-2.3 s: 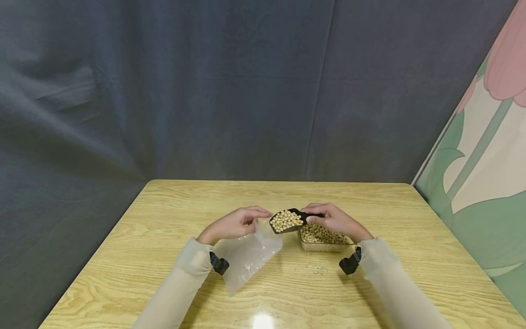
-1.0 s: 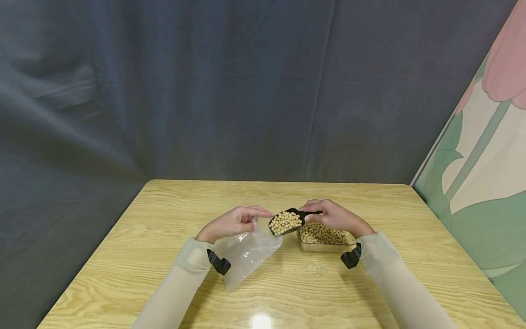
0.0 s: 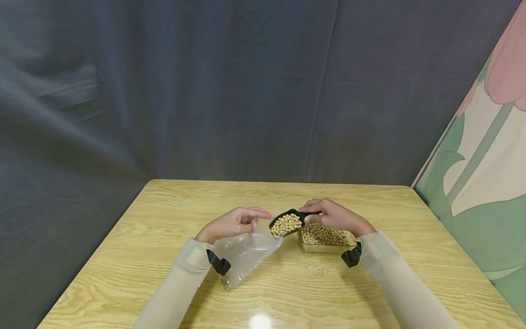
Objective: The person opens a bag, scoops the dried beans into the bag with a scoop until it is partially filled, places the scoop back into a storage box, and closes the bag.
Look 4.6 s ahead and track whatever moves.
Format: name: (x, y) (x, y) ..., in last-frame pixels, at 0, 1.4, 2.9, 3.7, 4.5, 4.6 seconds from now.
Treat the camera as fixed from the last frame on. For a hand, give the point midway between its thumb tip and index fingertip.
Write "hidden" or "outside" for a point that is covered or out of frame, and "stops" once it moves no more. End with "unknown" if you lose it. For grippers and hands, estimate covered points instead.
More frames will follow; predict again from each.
black plastic scoop: (290, 222) (290, 222) (290, 222) (290, 223) (298, 219) (301, 218)
right hand: (307, 216) (307, 216) (307, 217) (307, 218) (315, 214) (318, 213)

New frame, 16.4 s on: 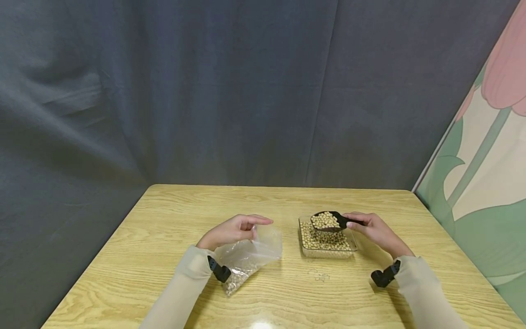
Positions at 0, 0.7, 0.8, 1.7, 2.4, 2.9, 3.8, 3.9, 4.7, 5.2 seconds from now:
black plastic scoop: (332, 221) (325, 218) (321, 218) (300, 219) (291, 224) (288, 226) stops
right hand: (350, 219) (343, 215) (340, 215) (319, 214) (308, 218) (305, 219) stops

